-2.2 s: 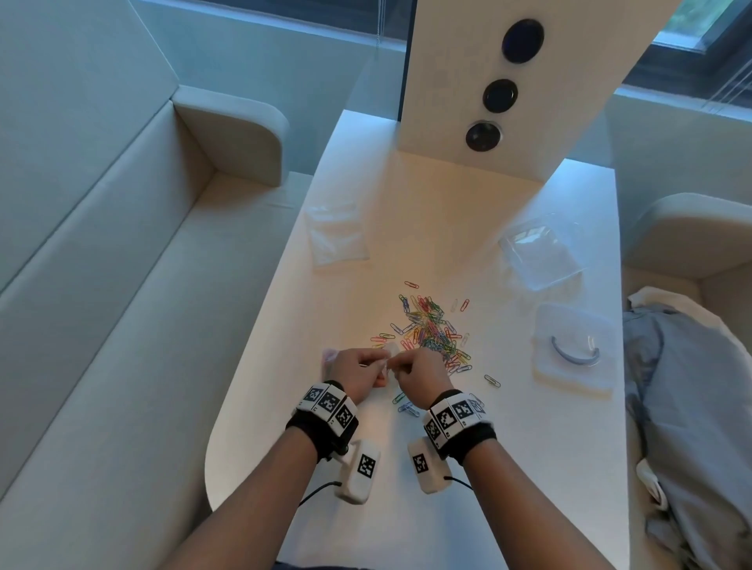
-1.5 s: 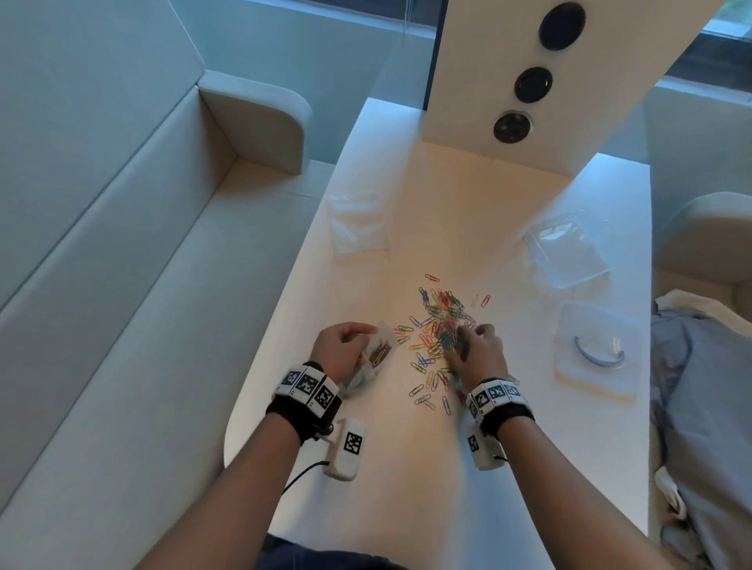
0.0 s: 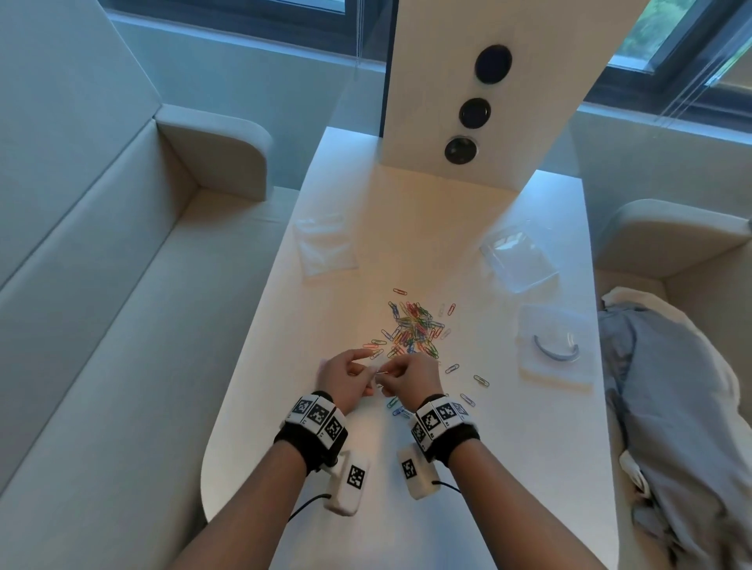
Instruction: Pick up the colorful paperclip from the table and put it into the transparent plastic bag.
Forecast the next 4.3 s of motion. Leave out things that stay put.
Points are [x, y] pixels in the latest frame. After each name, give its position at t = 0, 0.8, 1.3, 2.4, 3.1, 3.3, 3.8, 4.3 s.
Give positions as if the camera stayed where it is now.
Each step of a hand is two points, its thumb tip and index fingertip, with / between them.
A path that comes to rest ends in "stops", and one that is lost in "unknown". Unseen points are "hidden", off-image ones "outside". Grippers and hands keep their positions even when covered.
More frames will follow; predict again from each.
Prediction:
small transparent plastic bag: [375, 370] [364, 375] [355, 375] [371, 377] [373, 374] [359, 372] [346, 376] [358, 379]
bunch of colorful paperclips: [414, 329] [409, 348] [409, 349] [396, 326] [396, 326] [396, 326] [396, 341] [399, 345]
left hand: [372, 367]/[373, 355] [357, 363]/[359, 362] [348, 365]/[349, 363] [367, 368]/[371, 364] [367, 363]/[371, 360] [354, 356]/[357, 355] [343, 356]/[346, 354] [352, 364]/[354, 364]
right hand: [380, 376]/[383, 377] [424, 370]/[429, 352] [399, 401]/[439, 366] [387, 381]/[377, 367] [381, 369]/[376, 362] [397, 317]/[395, 313] [408, 312]/[419, 296] [424, 322]/[419, 327]

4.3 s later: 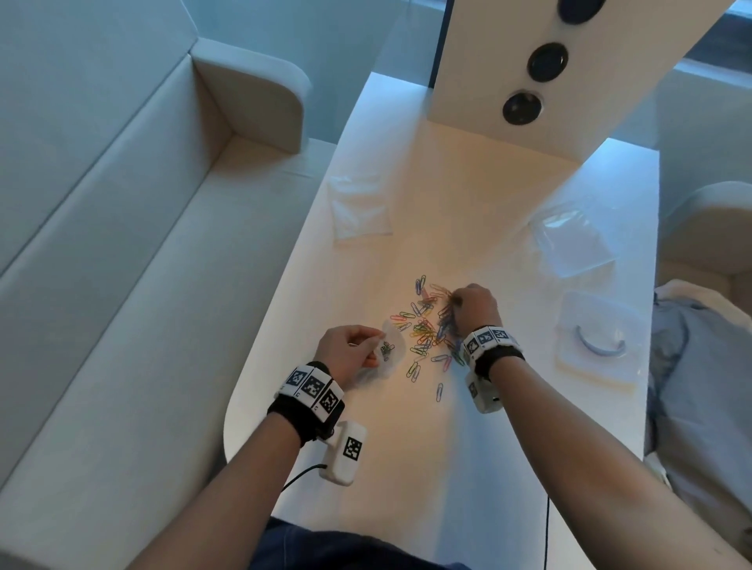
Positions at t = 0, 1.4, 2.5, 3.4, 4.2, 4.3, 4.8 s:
small transparent plastic bag: [384, 353] [409, 364] [379, 358] [391, 353] [400, 359] [399, 361] [383, 355]
bunch of colorful paperclips: [431, 323] [449, 326] [449, 326] [443, 330] stops
left hand: [379, 337]/[381, 337] [406, 354]/[412, 353] [375, 332]/[383, 328] [384, 342]/[391, 339] [394, 351]/[404, 350] [393, 349]/[400, 349] [376, 338]/[385, 335]
right hand: [458, 300]/[452, 304] [412, 365]/[410, 353] [478, 371]/[518, 360] [463, 339]/[458, 330] [409, 367]/[405, 362] [407, 370]/[402, 363] [419, 316]/[411, 312]

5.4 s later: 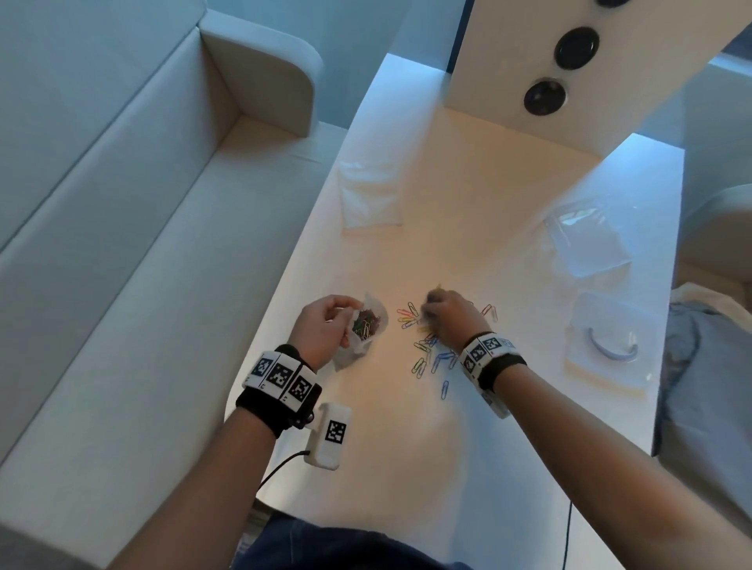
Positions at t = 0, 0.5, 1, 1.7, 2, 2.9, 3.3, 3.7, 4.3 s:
small transparent plastic bag: [361, 329] [394, 350] [411, 352] [415, 350] [410, 349] [419, 359] [415, 357] [415, 355] [367, 346]
bunch of colorful paperclips: [432, 335] [445, 340] [463, 325] [463, 325] [455, 334] [465, 358] [445, 349] stops
left hand: [346, 309]/[360, 307] [385, 337]/[397, 337] [402, 343]/[410, 341] [405, 333]/[415, 334] [395, 330]/[407, 331] [412, 343]/[421, 343] [415, 345]/[423, 345] [403, 337]/[412, 337] [354, 326]/[362, 323]
right hand: [428, 317]/[423, 315] [464, 328]/[462, 317] [425, 358]/[417, 345] [428, 338]/[427, 338] [453, 344]/[476, 304] [451, 353]/[446, 342] [429, 355]/[421, 355] [442, 340]/[422, 342] [397, 341]/[400, 307]

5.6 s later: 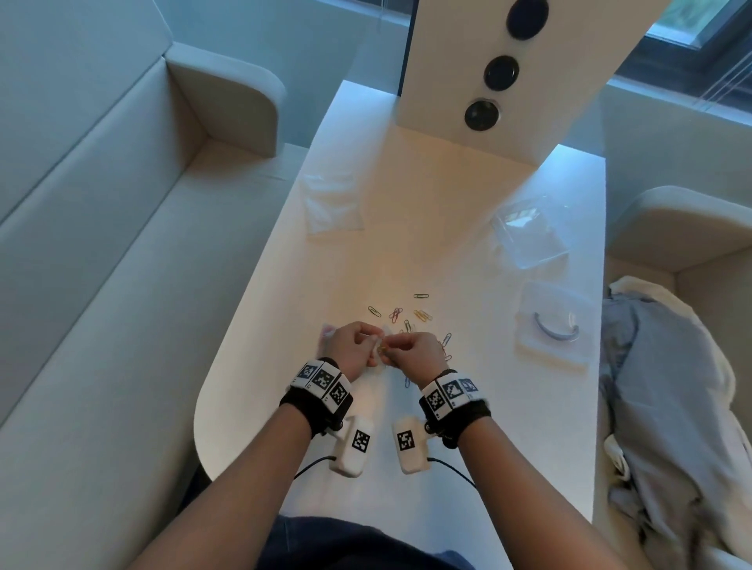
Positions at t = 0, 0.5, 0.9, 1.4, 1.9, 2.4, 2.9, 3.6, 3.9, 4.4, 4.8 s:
small transparent plastic bag: [377, 348] [367, 342] [336, 338] [344, 339] [354, 349] [363, 354] [361, 349] [313, 353] [321, 358] [338, 361] [350, 362]
bunch of colorful paperclips: [410, 324] [410, 324] [408, 321] [394, 346] [411, 355] [435, 344] [435, 344] [426, 356] [414, 351] [417, 365] [435, 363]
left hand: [375, 337]/[383, 338] [356, 325]/[366, 325] [322, 323]/[331, 321] [334, 325]/[343, 325] [349, 340]/[360, 339] [356, 342]/[365, 341] [352, 338]/[362, 338] [295, 340]/[305, 336] [307, 347]/[316, 344] [332, 355]/[342, 354] [345, 354]/[354, 355]
right hand: [386, 352]/[382, 345] [402, 331]/[384, 324] [370, 350]/[367, 312] [395, 368]/[393, 328] [424, 343]/[423, 336] [377, 351]/[372, 345] [376, 350]/[361, 347] [350, 363]/[358, 329] [387, 388]/[381, 351] [420, 365]/[417, 362] [391, 362]/[387, 354]

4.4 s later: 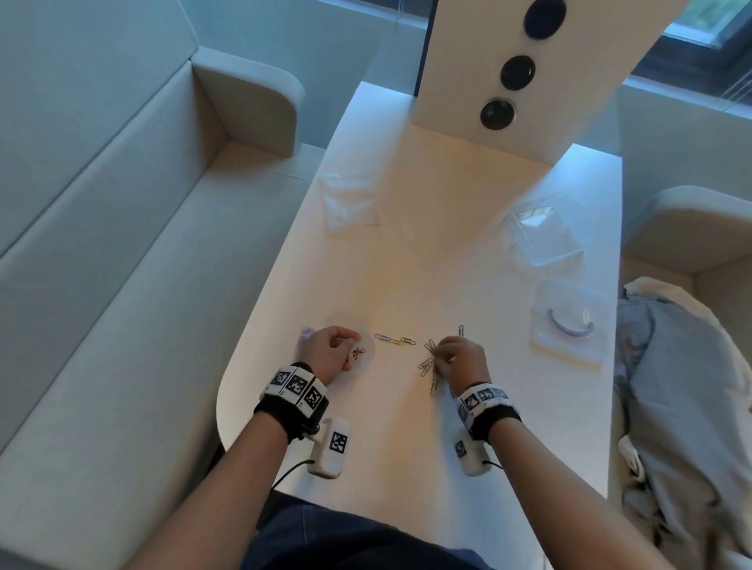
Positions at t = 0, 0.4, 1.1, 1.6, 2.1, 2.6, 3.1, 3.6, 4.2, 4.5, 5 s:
small transparent plastic bag: [356, 350] [367, 351] [357, 354] [354, 370] [372, 383] [381, 379] [388, 384] [380, 385] [372, 375] [373, 367] [381, 363]
bunch of colorful paperclips: [432, 356] [451, 351] [451, 351] [428, 368] [426, 374] [438, 383] [470, 388] [450, 383] [425, 364] [429, 360] [459, 353]
left hand: [350, 344]/[360, 343] [363, 344]/[372, 344] [345, 341]/[353, 341] [341, 358]/[350, 358] [361, 376]/[369, 376] [374, 370]/[381, 371] [385, 375]/[394, 375] [367, 370]/[372, 369] [362, 359]/[370, 358] [365, 351]/[372, 350] [379, 345]/[384, 344]
right hand: [435, 358]/[432, 354] [407, 352]/[403, 344] [395, 333]/[384, 326] [420, 374]/[426, 337] [447, 383]/[437, 376] [440, 364]/[439, 354] [399, 381]/[393, 380] [429, 413]/[476, 386] [423, 363]/[425, 355] [443, 347]/[443, 344] [406, 341]/[401, 337]

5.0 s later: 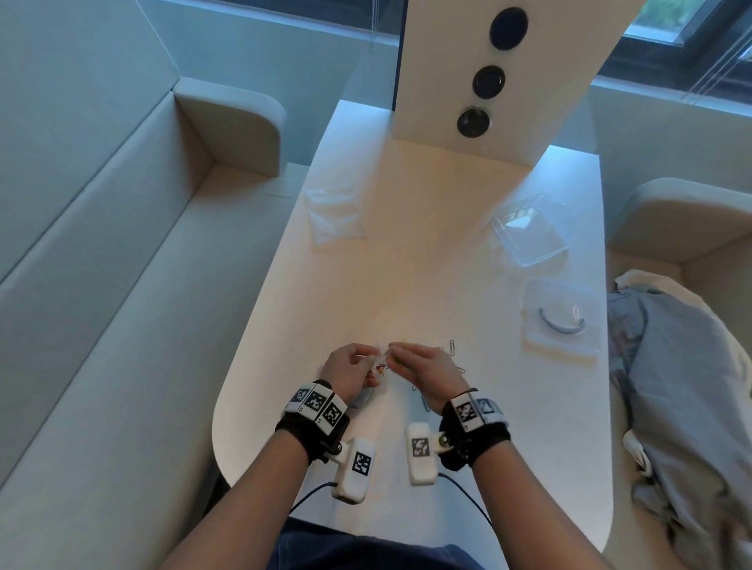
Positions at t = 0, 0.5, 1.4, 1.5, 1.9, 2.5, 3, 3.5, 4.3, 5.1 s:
small transparent plastic bag: [374, 374] [369, 380] [366, 380] [366, 379] [362, 383] [377, 380] [372, 376] [369, 379] stops
bunch of colorful paperclips: [451, 360] [451, 360] [431, 376] [431, 377] [422, 374] [428, 399] stops
left hand: [370, 356]/[376, 354] [368, 358]/[375, 356] [355, 366]/[362, 364] [355, 366]/[361, 364] [351, 367]/[357, 364] [370, 364]/[377, 362] [363, 360]/[369, 357] [358, 364]/[365, 361] [354, 367]/[361, 365] [357, 369]/[364, 369]
right hand: [397, 350]/[393, 346] [384, 365]/[378, 365] [426, 402]/[407, 381] [431, 396]/[412, 386] [427, 370]/[418, 373] [387, 364]/[387, 360] [414, 357]/[407, 350] [413, 377]/[413, 348] [442, 407]/[422, 397] [433, 393]/[435, 393]

